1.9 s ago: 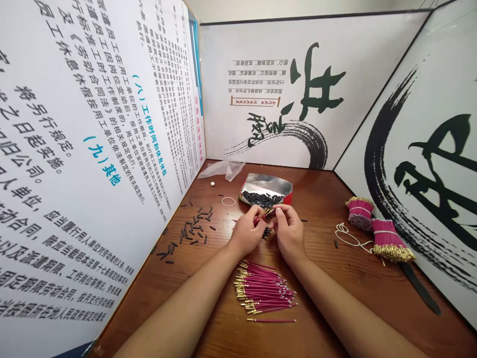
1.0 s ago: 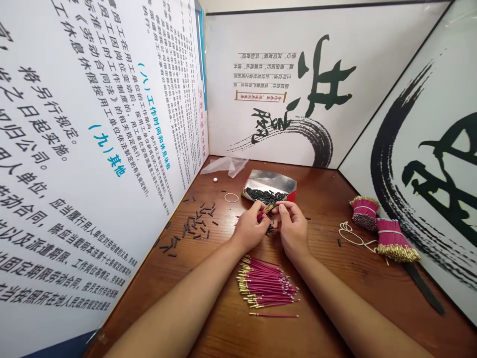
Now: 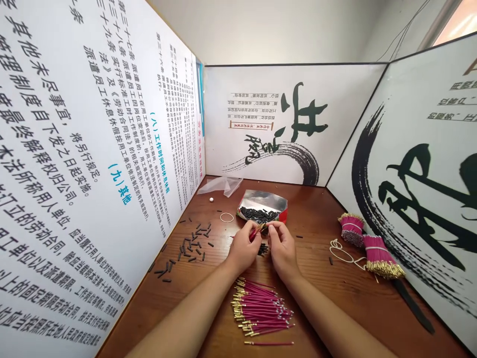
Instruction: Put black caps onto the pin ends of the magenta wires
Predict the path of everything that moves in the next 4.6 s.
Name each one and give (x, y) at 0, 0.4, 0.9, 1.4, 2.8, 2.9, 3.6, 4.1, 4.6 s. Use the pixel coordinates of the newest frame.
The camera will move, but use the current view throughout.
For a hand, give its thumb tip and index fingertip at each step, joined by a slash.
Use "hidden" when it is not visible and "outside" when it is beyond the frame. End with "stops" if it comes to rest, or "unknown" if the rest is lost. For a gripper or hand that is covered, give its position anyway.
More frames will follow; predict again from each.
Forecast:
right hand: (270, 225)/(266, 226) (264, 227)/(266, 224) (262, 229)/(264, 224) (261, 228)/(262, 226) (267, 227)/(263, 221) (266, 226)/(267, 219) (263, 228)/(267, 225) (265, 227)/(266, 226) (263, 206)/(262, 207)

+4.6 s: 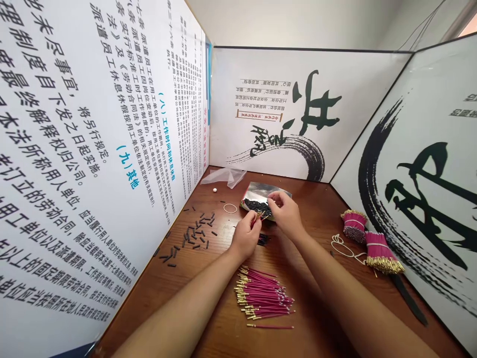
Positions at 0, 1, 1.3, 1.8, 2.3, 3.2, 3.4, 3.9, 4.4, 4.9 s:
right hand: (268, 200)/(267, 200) (263, 212)/(266, 210) (267, 212)/(265, 207) (267, 202)/(267, 205) (260, 210)/(261, 209) (264, 196)/(261, 196) (279, 212)/(281, 212) (273, 217)/(272, 216) (272, 217)/(271, 217) (266, 220)/(270, 215)

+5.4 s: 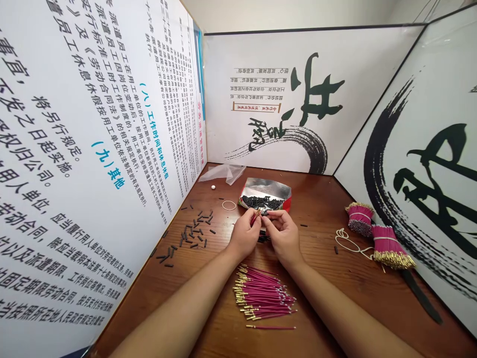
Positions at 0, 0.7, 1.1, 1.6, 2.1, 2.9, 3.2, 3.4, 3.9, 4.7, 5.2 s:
right hand: (262, 217)/(267, 215) (266, 217)/(268, 212) (265, 218)/(267, 218) (274, 214)/(273, 210) (276, 195)/(271, 198) (275, 197)/(275, 201) (273, 193)/(276, 204) (278, 215)/(281, 227) (276, 216)/(279, 228) (272, 215)/(269, 216) (267, 218)/(266, 211)

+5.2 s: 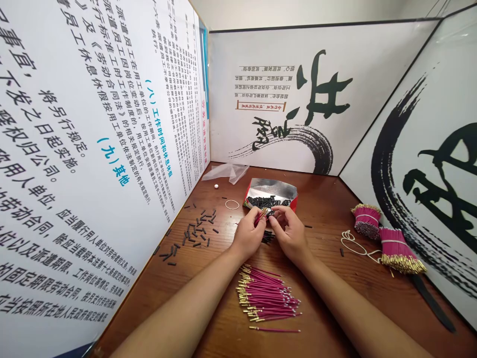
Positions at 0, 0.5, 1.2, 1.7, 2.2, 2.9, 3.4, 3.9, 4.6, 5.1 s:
right hand: (271, 218)/(271, 211) (279, 212)/(276, 214) (282, 210)/(280, 209) (279, 214)/(276, 214) (274, 214)/(275, 212) (270, 216)/(275, 214) (269, 217)/(273, 215) (277, 219)/(273, 208) (271, 223)/(267, 217) (272, 222)/(267, 221)

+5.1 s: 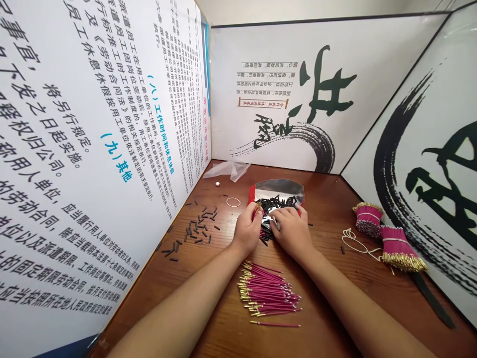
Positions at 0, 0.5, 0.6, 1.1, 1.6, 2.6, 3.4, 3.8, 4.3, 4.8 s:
left hand: (261, 210)/(261, 218) (262, 210)/(262, 218) (262, 211)/(262, 218) (262, 211)/(262, 219) (262, 211)/(262, 219) (267, 213)/(264, 221) stops
right hand: (273, 219)/(268, 218) (271, 221)/(263, 217) (271, 221)/(263, 217) (273, 216)/(267, 216) (277, 212)/(270, 207) (284, 205)/(280, 203) (282, 212)/(274, 210) (281, 211)/(274, 208) (277, 212)/(276, 205) (271, 215)/(273, 207)

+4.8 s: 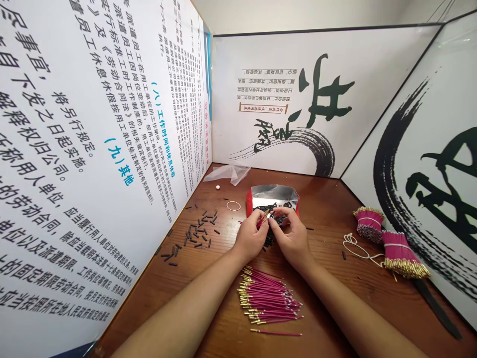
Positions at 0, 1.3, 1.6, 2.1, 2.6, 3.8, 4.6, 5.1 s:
left hand: (268, 219)/(266, 226) (260, 219)/(257, 221) (261, 219)/(259, 222) (261, 217)/(261, 221) (264, 221)/(263, 221) (268, 226)/(267, 225) (267, 221)/(266, 224) (262, 220)/(259, 221)
right hand: (272, 219)/(273, 211) (273, 226)/(263, 225) (272, 227)/(263, 224) (272, 226)/(266, 226) (274, 222)/(268, 221) (283, 216)/(281, 211) (273, 218)/(273, 216) (275, 223)/(269, 225)

